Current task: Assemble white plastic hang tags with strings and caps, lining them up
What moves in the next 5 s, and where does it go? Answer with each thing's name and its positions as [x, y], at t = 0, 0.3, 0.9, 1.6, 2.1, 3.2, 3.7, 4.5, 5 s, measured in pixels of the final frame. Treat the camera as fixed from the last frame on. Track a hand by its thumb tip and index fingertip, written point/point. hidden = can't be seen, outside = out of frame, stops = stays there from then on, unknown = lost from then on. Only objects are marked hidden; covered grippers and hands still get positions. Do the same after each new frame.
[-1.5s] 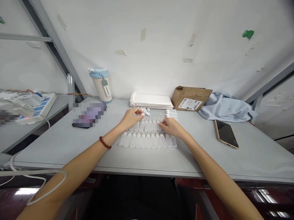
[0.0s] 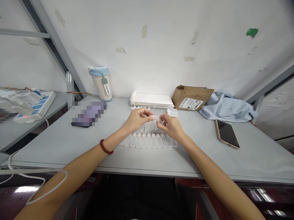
left hand: [156, 118]/[153, 116] [155, 117]/[152, 115] [155, 117]/[153, 117] [156, 118]/[155, 121] [154, 118]/[158, 118] [155, 114]/[152, 120] [157, 118]/[156, 119] [157, 116]/[152, 125] [157, 120]/[156, 124]
right hand: [157, 122]/[160, 121] [156, 123]/[158, 122] [155, 124]/[157, 124] [154, 124]/[157, 124] [157, 120]/[157, 126] [158, 120]/[158, 116] [160, 117]/[159, 118] [160, 118]/[159, 117] [162, 114]/[163, 120]

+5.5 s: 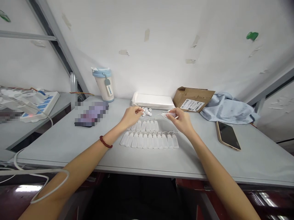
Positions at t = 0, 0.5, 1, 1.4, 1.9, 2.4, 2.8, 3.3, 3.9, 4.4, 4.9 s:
small translucent plastic bottle with string: [171, 115] [174, 119] [174, 120] hidden hidden hidden hidden hidden hidden hidden hidden
small translucent plastic bottle with string: [156, 126] [156, 126] [156, 126] [156, 126] [160, 123] [160, 121] [158, 121] [158, 121] [158, 120] [158, 121] [158, 124]
small white cap: [164, 115] [169, 119] [169, 120] hidden hidden hidden hidden hidden hidden hidden hidden
small white cap: hidden hidden hidden hidden [141, 111] [149, 114] [153, 116] [154, 119] [154, 118] [153, 119] [152, 121]
right hand: [167, 114]/[169, 115] [172, 120]/[175, 120] [174, 122]/[174, 120] [159, 125]/[156, 125] [158, 122]/[156, 123] [159, 123]/[158, 122] [159, 124]/[157, 124] [159, 122]/[160, 122] [161, 118]/[163, 119] [160, 119]/[162, 120] [154, 124]/[157, 122]

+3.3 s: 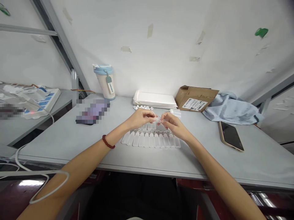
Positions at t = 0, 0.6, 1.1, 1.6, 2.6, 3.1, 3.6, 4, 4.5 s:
left hand: [157, 120]/[157, 121] [158, 114]/[155, 123] [158, 118]/[157, 124] [156, 119]/[152, 125] [159, 116]/[153, 125] [158, 116]/[152, 124] [159, 114]/[156, 123] [159, 115]/[154, 125] [159, 119]/[154, 125]
right hand: [161, 121]/[162, 121] [163, 117]/[165, 118] [162, 118]/[165, 119] [157, 123]/[159, 121] [158, 120]/[160, 119] [160, 119]/[158, 119] [162, 116]/[160, 118] [163, 115]/[162, 121] [164, 114]/[166, 123]

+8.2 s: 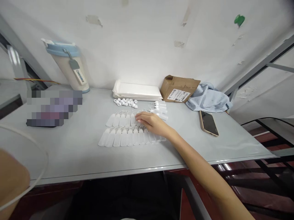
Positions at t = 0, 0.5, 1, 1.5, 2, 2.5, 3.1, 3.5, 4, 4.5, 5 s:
small translucent plastic bottle with string: [138, 120] [139, 119] [142, 118] [142, 111] [137, 115] [139, 118] [140, 118] [141, 118] [139, 117] [138, 115] [139, 113]
small white cap: hidden [135, 106] [137, 105] [129, 108] [132, 111] [134, 114] [135, 115] [135, 115] [133, 115] [132, 114] [133, 111]
right hand: [140, 120]/[135, 123] [140, 120]/[139, 123] [141, 120]/[142, 116] [144, 114]/[144, 113] [140, 114]/[137, 115] [140, 115]/[137, 116] [140, 113]/[139, 114] [141, 113]/[139, 113] [140, 113]/[138, 113] [141, 113]/[140, 116] [143, 110]/[142, 115]

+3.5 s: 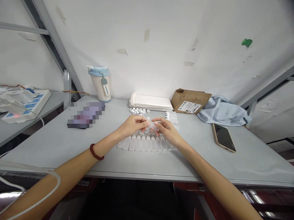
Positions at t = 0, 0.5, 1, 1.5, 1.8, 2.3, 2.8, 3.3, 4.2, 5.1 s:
small translucent plastic bottle with string: [154, 126] [152, 125] [152, 123] [153, 122] [153, 123] [152, 123] [154, 124] [154, 124] [155, 127] [172, 116]
small white cap: [149, 123] [147, 123] [146, 122] [147, 120] [148, 122] [147, 123] [149, 124] [149, 123] [150, 126] [167, 112]
left hand: [152, 123]/[150, 127] [150, 125]/[152, 124] [150, 125]/[148, 121] [150, 118]/[148, 127] [151, 124]/[150, 124] [151, 119]/[147, 129] [152, 124]/[148, 130] [152, 125]/[150, 129] [151, 126]/[146, 133] [138, 117]/[143, 117]
right hand: [154, 122]/[152, 122] [154, 122]/[152, 122] [155, 121]/[153, 125] [157, 119]/[155, 124] [157, 118]/[156, 127] [155, 121]/[153, 124] [155, 124]/[152, 124] [156, 122]/[154, 126] [155, 123]/[159, 131] [170, 113]/[169, 112]

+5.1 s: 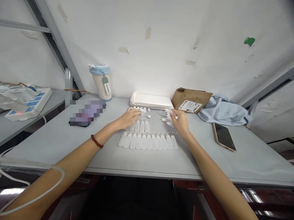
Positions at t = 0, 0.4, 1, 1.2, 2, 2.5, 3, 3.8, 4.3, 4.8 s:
small translucent plastic bottle with string: [147, 126] [147, 126] [147, 126] [147, 126] [151, 125] [150, 127] [151, 124] stops
small white cap: hidden hidden hidden hidden [139, 107] [145, 118] [147, 120] [148, 122] stops
left hand: [139, 116]/[143, 116] [140, 117]/[144, 116] [142, 118]/[146, 117] [142, 117]/[146, 116] [137, 104]/[139, 105] [148, 120]/[147, 117] [149, 120]/[149, 117] [150, 123]/[150, 120] [151, 119]/[148, 125] [150, 124]/[151, 123]
right hand: [171, 112]/[170, 111] [166, 114]/[166, 110] [151, 121]/[147, 120] [150, 123]/[146, 120] [152, 123]/[149, 123] [154, 125]/[151, 124] [155, 128]/[151, 127] [154, 123]/[155, 123] stops

